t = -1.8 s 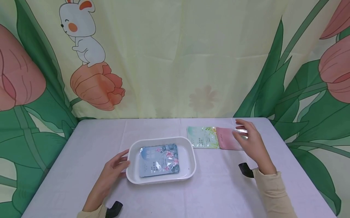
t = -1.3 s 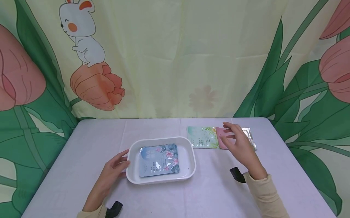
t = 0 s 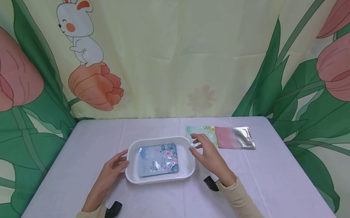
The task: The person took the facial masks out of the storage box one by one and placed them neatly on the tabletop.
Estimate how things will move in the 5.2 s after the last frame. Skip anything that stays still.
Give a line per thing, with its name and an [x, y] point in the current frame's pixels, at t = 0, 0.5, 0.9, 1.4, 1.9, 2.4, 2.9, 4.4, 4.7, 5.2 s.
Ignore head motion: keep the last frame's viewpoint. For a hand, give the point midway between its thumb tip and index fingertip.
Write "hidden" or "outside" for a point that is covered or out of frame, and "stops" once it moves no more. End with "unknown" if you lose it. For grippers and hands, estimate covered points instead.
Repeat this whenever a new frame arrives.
blue floral facial mask packet: [158, 160] [158, 160] [158, 160] [158, 160] [158, 160] [158, 160] [155, 162] stops
right hand: [192, 144] [183, 149] [177, 152] [174, 155] [172, 157] [172, 157] [171, 157] [166, 162] [166, 161] [168, 157]

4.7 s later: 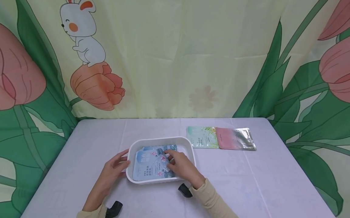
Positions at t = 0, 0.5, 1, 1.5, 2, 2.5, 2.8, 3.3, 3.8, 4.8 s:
blue floral facial mask packet: [154, 165] [154, 163] [160, 158] [167, 153] [175, 150] [182, 147] [187, 145] [197, 142] [207, 141] [217, 145]
right hand: [166, 161] [168, 157] [173, 153] [181, 148] [190, 144] [199, 141] [205, 140] [215, 137] [226, 136] [235, 140]

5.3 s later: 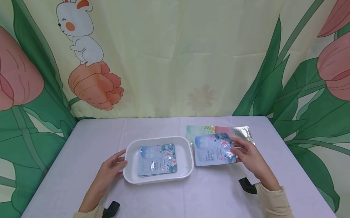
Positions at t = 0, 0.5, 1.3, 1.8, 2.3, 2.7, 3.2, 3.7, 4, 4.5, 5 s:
blue floral facial mask packet: [215, 150] [212, 154] [210, 158] [208, 161] stops
right hand: [233, 144] [228, 148] [225, 155] [224, 159] [226, 157] [226, 154] [220, 152] [213, 148] [207, 147] [198, 147] [190, 147]

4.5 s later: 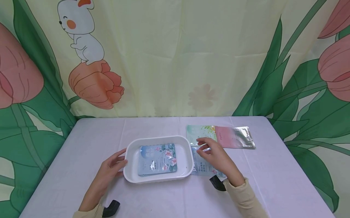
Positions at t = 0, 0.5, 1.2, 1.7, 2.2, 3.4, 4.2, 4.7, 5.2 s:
blue floral facial mask packet: [157, 159] [157, 159] [157, 159] [157, 159] [157, 159] [156, 159] [152, 163] stops
right hand: [199, 147] [191, 147] [181, 149] [177, 150] [173, 153] [171, 153] [168, 157] [164, 158] [164, 157]

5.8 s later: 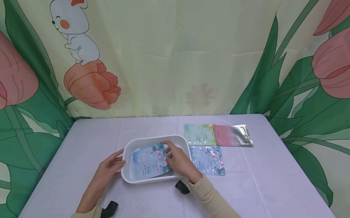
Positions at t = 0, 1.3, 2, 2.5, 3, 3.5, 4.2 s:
blue floral facial mask packet: [150, 162] [159, 154] [167, 149] [175, 145] [184, 141] [194, 139] [209, 138]
right hand: [165, 152] [173, 144] [183, 140] [193, 136] [202, 134] [213, 133] [230, 133]

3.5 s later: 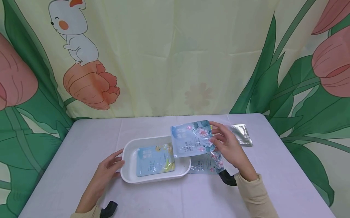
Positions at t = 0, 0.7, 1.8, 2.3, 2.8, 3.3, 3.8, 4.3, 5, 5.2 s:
blue floral facial mask packet: [192, 139] [208, 138] [224, 142] [231, 145] [236, 148] [239, 152] [239, 156] [240, 159] stops
right hand: [211, 133] [228, 132] [246, 137] [252, 139] [257, 143] [259, 147] [259, 152] [257, 154] [256, 151] [253, 148]

